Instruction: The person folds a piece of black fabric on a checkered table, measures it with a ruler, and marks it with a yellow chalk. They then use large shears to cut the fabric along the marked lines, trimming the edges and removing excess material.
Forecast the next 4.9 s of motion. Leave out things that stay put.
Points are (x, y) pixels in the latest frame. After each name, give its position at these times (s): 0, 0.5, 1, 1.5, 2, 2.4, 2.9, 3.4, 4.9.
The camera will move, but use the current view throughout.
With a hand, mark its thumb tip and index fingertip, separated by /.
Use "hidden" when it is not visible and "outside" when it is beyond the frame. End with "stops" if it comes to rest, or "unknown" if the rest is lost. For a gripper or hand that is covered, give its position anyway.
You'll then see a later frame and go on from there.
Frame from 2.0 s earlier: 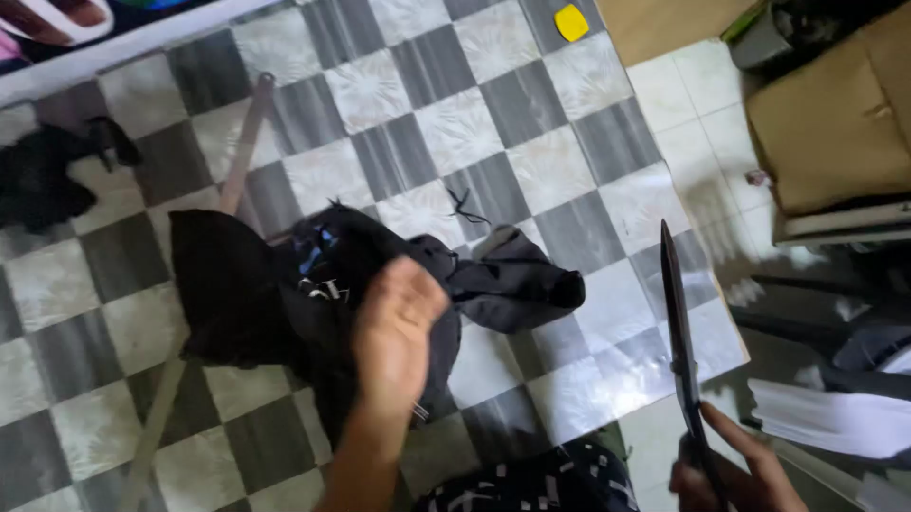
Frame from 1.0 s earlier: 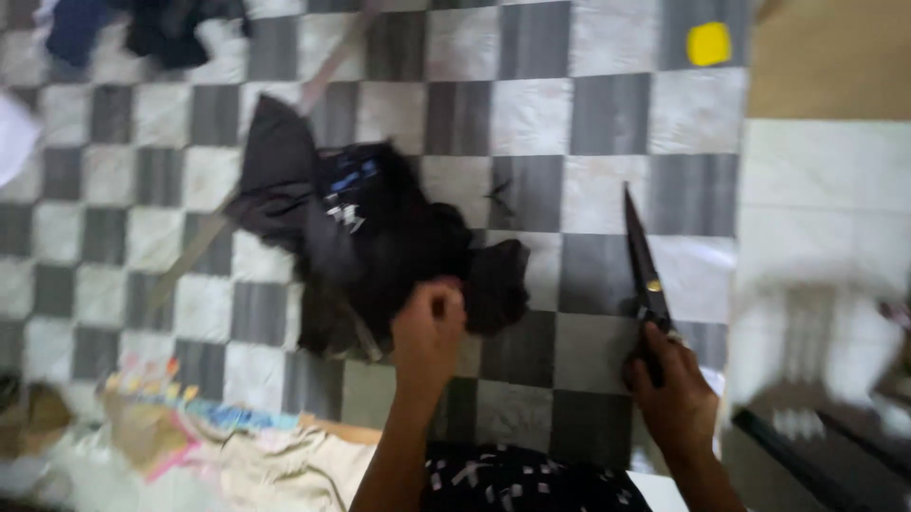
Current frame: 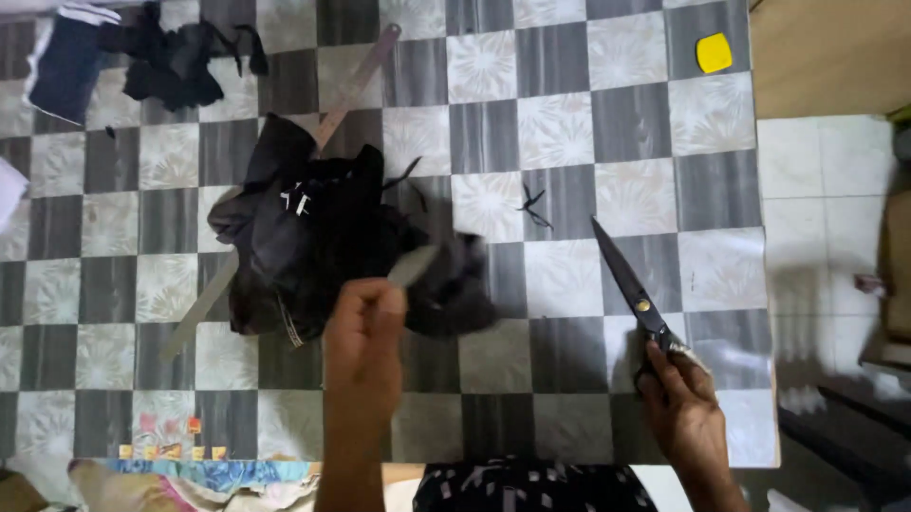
black fabric sleeve piece: (448, 289) (446, 359) (514, 358) (585, 374) (585, 361) (539, 366) (574, 350) (499, 341) (505, 277)
left hand: (393, 297)/(398, 298) (419, 368)/(425, 374) (473, 366)/(477, 355) (572, 397)/(567, 371) (586, 386)/(575, 354) (464, 339)/(467, 333) (477, 372)/(477, 364) (418, 352)/(406, 339) (458, 335)/(461, 304)
right hand: (643, 385)/(652, 346) (513, 367)/(482, 353) (561, 351)/(573, 372) (601, 387)/(582, 359) (603, 394)/(601, 351) (623, 412)/(605, 359) (661, 366)/(653, 313) (570, 380)/(599, 372) (557, 378)/(555, 341)

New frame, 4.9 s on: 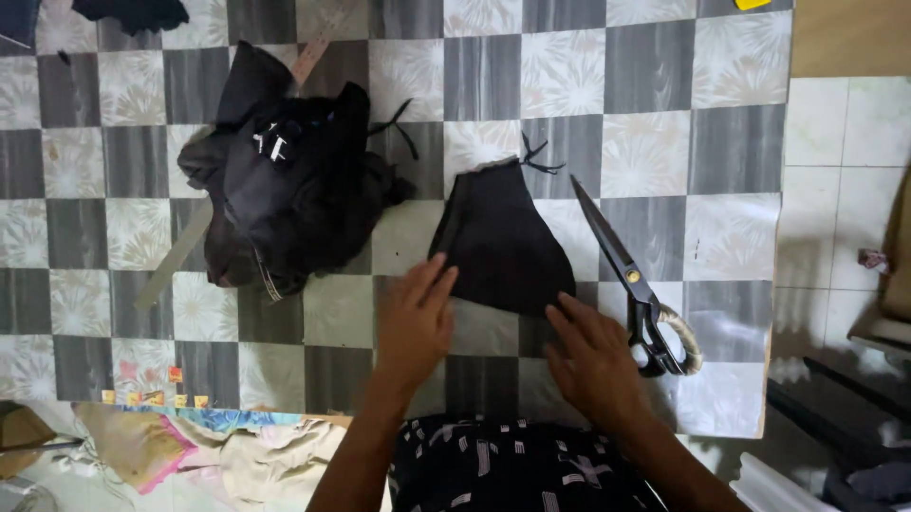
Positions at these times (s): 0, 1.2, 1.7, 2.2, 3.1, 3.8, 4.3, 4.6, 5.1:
black printed shirt: (292, 189) (261, 192) (60, 184) outside (110, 76) stops
black fabric sleeve piece: (256, 78) (256, 78) (256, 78) (256, 78) (268, 299) (517, 355) (495, 338) (495, 342) (491, 234)
left hand: (449, 301)/(453, 269) (383, 193)/(303, 147) outside (50, 13)/outside (238, 291)/(266, 264) (430, 355)/(435, 363) (437, 344)/(440, 355) (442, 353)/(452, 362) (395, 243)/(404, 239)
right hand: (550, 348)/(550, 311) (563, 353)/(565, 312) (606, 315)/(604, 288) (637, 292)/(633, 271) (458, 359)/(458, 251) (611, 415)/(601, 364) (525, 396)/(555, 422) (529, 391)/(549, 402) (626, 254)/(639, 212)

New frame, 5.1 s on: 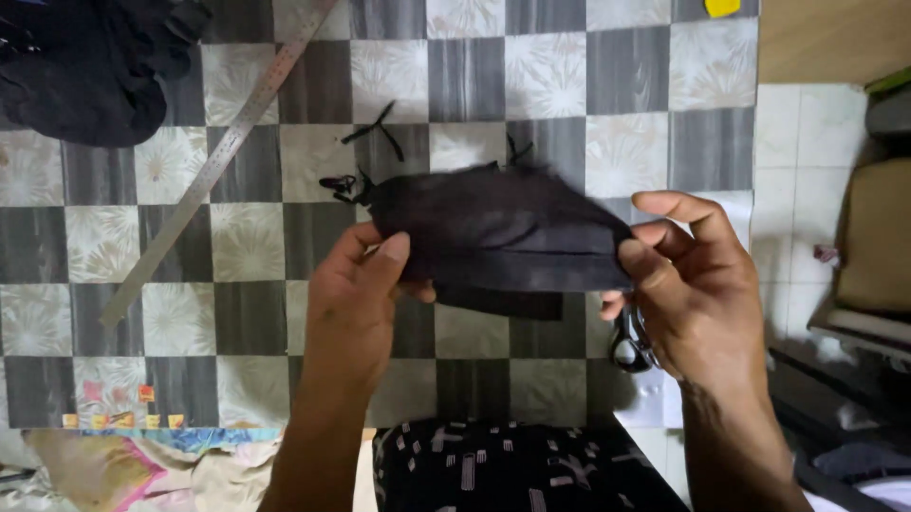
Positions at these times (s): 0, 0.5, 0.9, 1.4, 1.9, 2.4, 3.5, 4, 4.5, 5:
black fabric sleeve piece: (498, 232) (488, 244) (488, 249) (492, 260) (515, 343) (504, 228) (484, 264) (482, 264) (484, 263) (490, 258)
left hand: (398, 243)/(405, 238) (433, 283)/(424, 291) (442, 296)/(423, 289) (494, 306)/(497, 276) (425, 320)/(449, 305) (415, 275)/(443, 267) (411, 300)/(406, 307) (414, 302)/(408, 301) (425, 296)/(413, 299) (420, 285)/(411, 290)
right hand: (631, 249)/(642, 207) (535, 301)/(556, 271) (553, 310)/(568, 281) (526, 308)/(519, 291) (595, 365)/(566, 316) (579, 300)/(569, 265) (563, 312)/(571, 311) (554, 324)/(559, 304) (562, 326)/(561, 297) (551, 323)/(558, 303)

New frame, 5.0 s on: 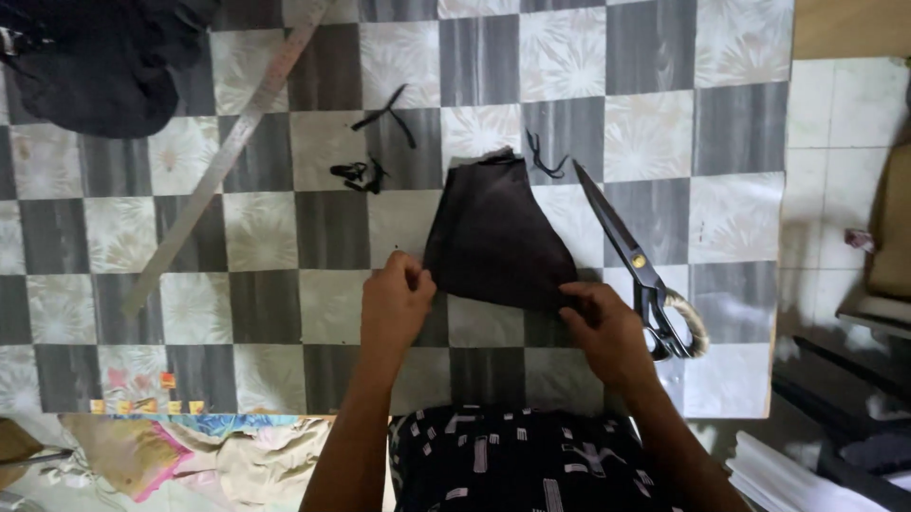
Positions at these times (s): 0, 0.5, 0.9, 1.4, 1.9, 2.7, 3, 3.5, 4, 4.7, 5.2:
left hand: (426, 271)/(418, 276) (428, 268)/(415, 275) (421, 282)/(413, 285) (489, 222)/(484, 203) (501, 169)/(497, 171) (494, 168)/(488, 157) (492, 166)/(487, 157) (493, 165)/(488, 157) (485, 170)/(482, 163) (490, 160)/(488, 154) (486, 160)/(485, 153)
right hand: (561, 309)/(568, 289) (579, 321)/(591, 302) (568, 307)/(579, 299) (546, 311)/(549, 288) (545, 314)/(546, 295) (572, 332)/(586, 316) (568, 309)/(576, 304) (565, 313)/(577, 299) (556, 299)/(571, 292) (562, 309)/(564, 295) (566, 317)/(569, 308)

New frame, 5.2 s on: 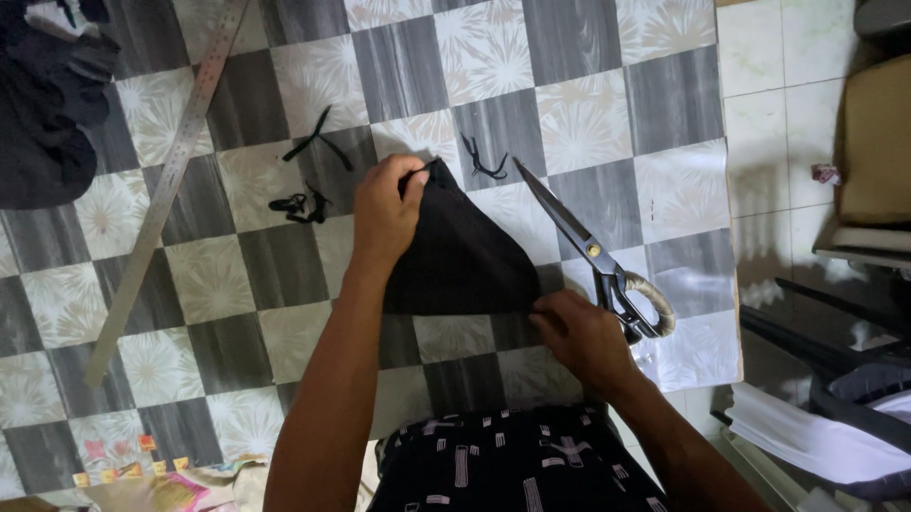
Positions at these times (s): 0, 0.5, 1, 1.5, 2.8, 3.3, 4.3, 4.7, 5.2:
black fabric sleeve piece: (457, 253) (462, 256) (450, 239) (443, 241) (453, 245) (454, 245) (462, 244) (454, 245) (447, 257)
left hand: (425, 172)/(423, 165) (455, 197)/(453, 178) (454, 260)/(455, 232) (453, 287)/(451, 266) (381, 307)/(372, 302) (386, 304)/(379, 305) (430, 299)/(422, 301) (400, 306)/(400, 309) (387, 307)/(380, 300)
right hand: (532, 316)/(534, 306) (509, 281)/(518, 263) (529, 267)/(536, 264) (506, 257)/(522, 249) (519, 298)/(538, 270) (526, 303)/(549, 287) (530, 301)/(561, 293) (535, 300)/(558, 299) (427, 210)/(423, 175)

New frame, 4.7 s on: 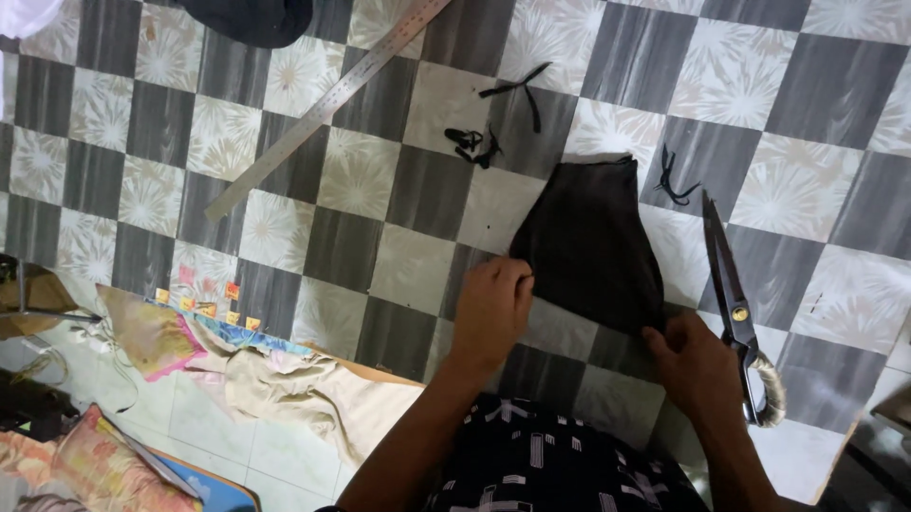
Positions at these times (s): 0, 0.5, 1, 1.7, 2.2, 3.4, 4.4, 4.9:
long steel ruler: (327, 104) (327, 104) (327, 104) (327, 104) (376, 61) (359, 61) (416, 236) (415, 236)
yellow tailor's chalk: hidden hidden hidden hidden outside (735, 302) (654, 381) (647, 381)
left hand: (529, 278)/(527, 281) (513, 273)/(509, 264) (527, 262)/(521, 244) (631, 236)/(621, 180) (378, 77)/(366, 68) outside (341, 216)/(342, 216) (363, 221)/(346, 221)
right hand: (649, 332)/(669, 341) (600, 201)/(614, 167) (590, 185)/(604, 168) (629, 376)/(649, 331) (851, 277)/(869, 265) (772, 299)/(733, 284) (628, 334)/(610, 348) (628, 340)/(612, 346)

